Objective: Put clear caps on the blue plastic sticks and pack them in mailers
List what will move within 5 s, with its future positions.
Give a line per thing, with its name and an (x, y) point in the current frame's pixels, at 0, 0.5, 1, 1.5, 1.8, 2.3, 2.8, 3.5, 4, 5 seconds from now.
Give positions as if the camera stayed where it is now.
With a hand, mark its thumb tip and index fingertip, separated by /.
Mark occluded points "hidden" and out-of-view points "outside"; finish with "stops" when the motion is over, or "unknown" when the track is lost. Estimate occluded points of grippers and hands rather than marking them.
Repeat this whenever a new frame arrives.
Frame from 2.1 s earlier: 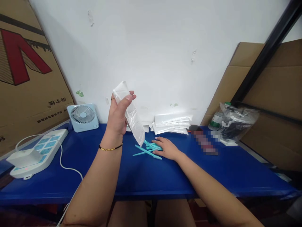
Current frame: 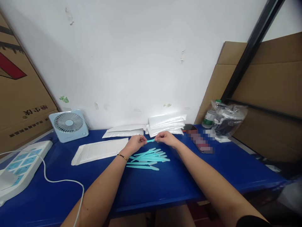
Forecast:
left hand: (147, 142)/(146, 143) (148, 146)/(145, 146) (146, 144)/(145, 144) (150, 147)/(149, 149) (145, 143)/(144, 143) (148, 146)/(146, 148) (150, 149)/(148, 150) (151, 153)/(149, 152) (146, 145)/(144, 145) (146, 148)/(144, 145)
right hand: (155, 140)/(155, 140) (153, 147)/(155, 145) (159, 141)/(161, 142) (157, 148)/(159, 148) (161, 141)/(162, 141) (159, 147)/(161, 146) (161, 156)/(163, 153) (162, 142)/(163, 143) (159, 145)/(161, 147) (163, 141)/(163, 141)

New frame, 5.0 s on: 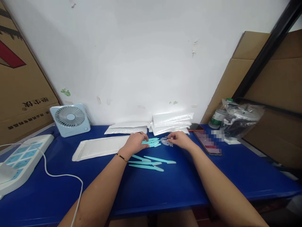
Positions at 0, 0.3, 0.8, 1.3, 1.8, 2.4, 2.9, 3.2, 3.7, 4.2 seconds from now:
blue plastic stick: (147, 166) (147, 166) (147, 166) (147, 166) (147, 166) (147, 166) (152, 147) (154, 143) (154, 135) (154, 137)
left hand: (150, 146)/(148, 144) (155, 158)/(153, 158) (141, 153)/(142, 147) (150, 146)/(150, 146) (147, 164)/(147, 161) (148, 144)/(147, 142) (150, 154)/(149, 155) (150, 147)/(149, 148) (149, 137)/(148, 141) (150, 138)/(149, 141)
right hand: (168, 140)/(168, 140) (168, 144)/(168, 145) (168, 139)/(168, 137) (158, 145)/(158, 147) (165, 139)/(164, 138) (165, 140)/(166, 141) (161, 149)/(160, 148) (162, 142)/(160, 142) (167, 133)/(165, 134) (165, 134)/(164, 135)

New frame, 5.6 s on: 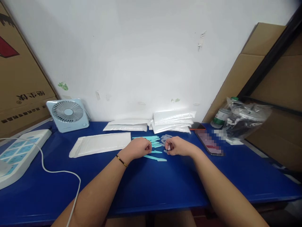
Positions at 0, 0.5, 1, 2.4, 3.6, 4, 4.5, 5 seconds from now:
right hand: (170, 154)/(167, 151) (164, 155)/(163, 149) (164, 155)/(163, 149) (167, 147)/(165, 147) (169, 144)/(168, 145) (169, 147)/(166, 147) (167, 147)/(165, 147) (163, 148)/(162, 147)

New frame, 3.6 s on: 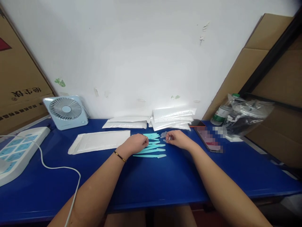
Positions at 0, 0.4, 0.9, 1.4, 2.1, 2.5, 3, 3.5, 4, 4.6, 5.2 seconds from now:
left hand: (148, 144)/(146, 147) (149, 142)/(148, 145) (150, 143)/(148, 146) (151, 144)/(151, 147) (148, 140)/(147, 144) (152, 143)/(151, 146) (147, 140)/(146, 141) (145, 141)/(148, 142) (146, 138)/(149, 139) (150, 142)/(152, 141) (145, 137)/(146, 137)
right hand: (169, 141)/(167, 142) (168, 144)/(166, 144) (166, 145)/(165, 144) (163, 145)/(162, 144) (167, 141)/(165, 142) (162, 143)/(160, 145) (176, 141)/(172, 141) (175, 140)/(168, 138) (168, 135)/(169, 135) (164, 139)/(165, 137) (165, 138)/(164, 138)

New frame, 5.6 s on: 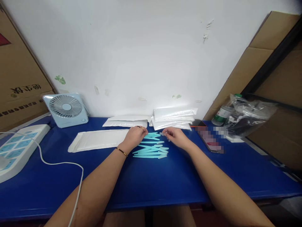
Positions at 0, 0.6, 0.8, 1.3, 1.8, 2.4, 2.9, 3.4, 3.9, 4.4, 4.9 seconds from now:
left hand: (146, 132)/(146, 135) (151, 136)/(150, 138) (150, 140)/(150, 140) (147, 138)/(147, 139) (150, 136)/(149, 137) (146, 136)/(147, 136) (147, 130)/(147, 133) (151, 133)/(149, 137) (154, 137)/(155, 136) (146, 137)/(145, 139) (146, 132)/(146, 135)
right hand: (165, 134)/(163, 134) (163, 136)/(161, 137) (170, 135)/(167, 135) (169, 137)/(167, 138) (165, 137)/(161, 137) (170, 135)/(168, 134) (168, 132)/(167, 133) (168, 132)/(167, 130) (164, 135)/(163, 133) (171, 134)/(171, 134) (167, 134)/(166, 134)

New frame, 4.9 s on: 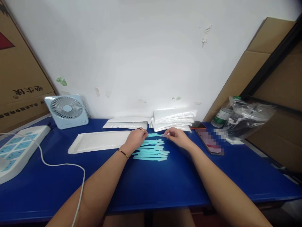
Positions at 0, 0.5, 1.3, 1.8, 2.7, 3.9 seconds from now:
bunch of blue plastic sticks: (151, 150) (151, 150) (151, 150) (151, 150) (156, 143) (169, 141)
left hand: (147, 134)/(146, 137) (149, 137)/(149, 139) (144, 137)/(149, 137) (150, 140)/(151, 141) (149, 147)/(151, 143) (164, 161)/(164, 152)
right hand: (167, 136)/(166, 135) (165, 138)/(163, 137) (161, 136)/(159, 137) (160, 138)/(159, 138) (162, 147)/(158, 141) (166, 139)/(166, 142)

